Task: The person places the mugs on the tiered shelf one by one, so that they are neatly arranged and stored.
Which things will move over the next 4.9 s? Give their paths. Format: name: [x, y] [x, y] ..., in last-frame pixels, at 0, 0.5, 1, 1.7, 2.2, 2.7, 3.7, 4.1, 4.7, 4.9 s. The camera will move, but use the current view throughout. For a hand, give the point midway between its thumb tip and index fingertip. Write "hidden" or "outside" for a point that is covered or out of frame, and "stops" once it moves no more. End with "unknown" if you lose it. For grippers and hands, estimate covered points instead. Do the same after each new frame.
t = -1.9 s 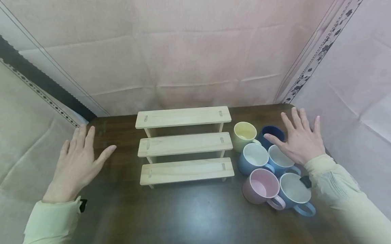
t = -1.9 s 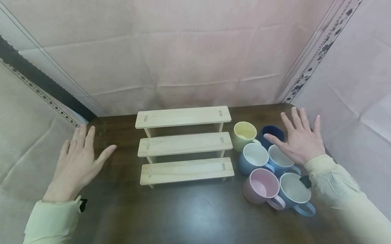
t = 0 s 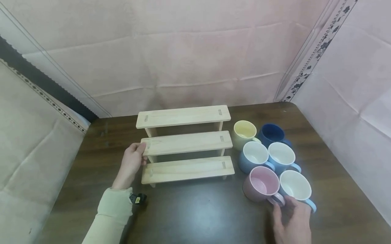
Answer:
pink mug: [261, 184] [260, 185] [259, 184] [258, 182] [257, 181] [254, 180] [223, 148] [209, 133] [189, 111] [182, 108]
right hand: [281, 202] [275, 202] [268, 200] [269, 196] [272, 193] [269, 187] [242, 151] [227, 136] [204, 113] [196, 110]

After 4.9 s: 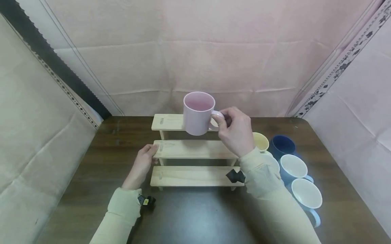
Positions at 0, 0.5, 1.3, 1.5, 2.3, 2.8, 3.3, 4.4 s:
pink mug: [199, 114] [187, 111] [185, 110] stops
right hand: [214, 117] [202, 113] [198, 114] [198, 114] [199, 117] [197, 118] [199, 119] [319, 178]

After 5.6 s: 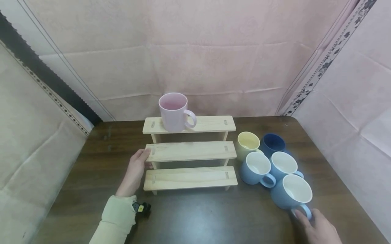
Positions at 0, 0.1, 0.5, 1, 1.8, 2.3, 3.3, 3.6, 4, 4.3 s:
light blue mug with white inside: [292, 192] [292, 192] [292, 193] [293, 192] [294, 194] [304, 196] [310, 167] [290, 149] [271, 134] [255, 126]
right hand: [298, 215] [297, 214] [297, 214] [304, 213] [309, 213] [323, 217] [335, 193] [311, 171] [292, 151] [274, 142]

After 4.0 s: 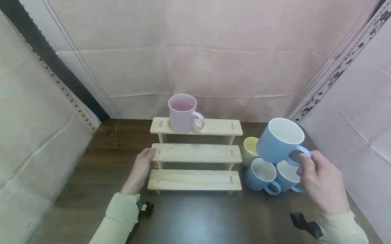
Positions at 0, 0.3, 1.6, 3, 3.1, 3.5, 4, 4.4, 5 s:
light blue mug with white inside: [280, 141] [264, 132] [234, 115] [221, 115] stops
right hand: [300, 159] [282, 149] [248, 127] [234, 126] [234, 126] [235, 129] [259, 147] [278, 164] [286, 182]

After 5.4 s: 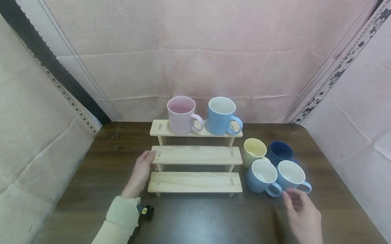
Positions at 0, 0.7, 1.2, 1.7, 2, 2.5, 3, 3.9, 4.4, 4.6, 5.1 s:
light blue mug with white inside: [261, 176] [261, 176] [261, 177] [260, 176] [259, 176] [260, 177] [264, 176] [263, 170] [259, 164] [257, 162] [240, 158]
right hand: [284, 190] [279, 191] [278, 191] [275, 190] [273, 191] [274, 191] [279, 191] [282, 187] [279, 181] [277, 179] [260, 173]

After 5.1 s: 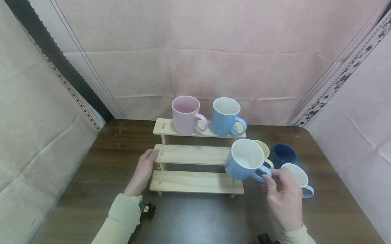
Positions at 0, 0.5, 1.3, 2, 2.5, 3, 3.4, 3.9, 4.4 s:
light blue mug with white inside: [244, 159] [219, 156] [196, 148] [188, 144] [186, 146] stops
right hand: [262, 175] [237, 168] [211, 159] [204, 155] [201, 156] [199, 157] [199, 158] [209, 167] [248, 171]

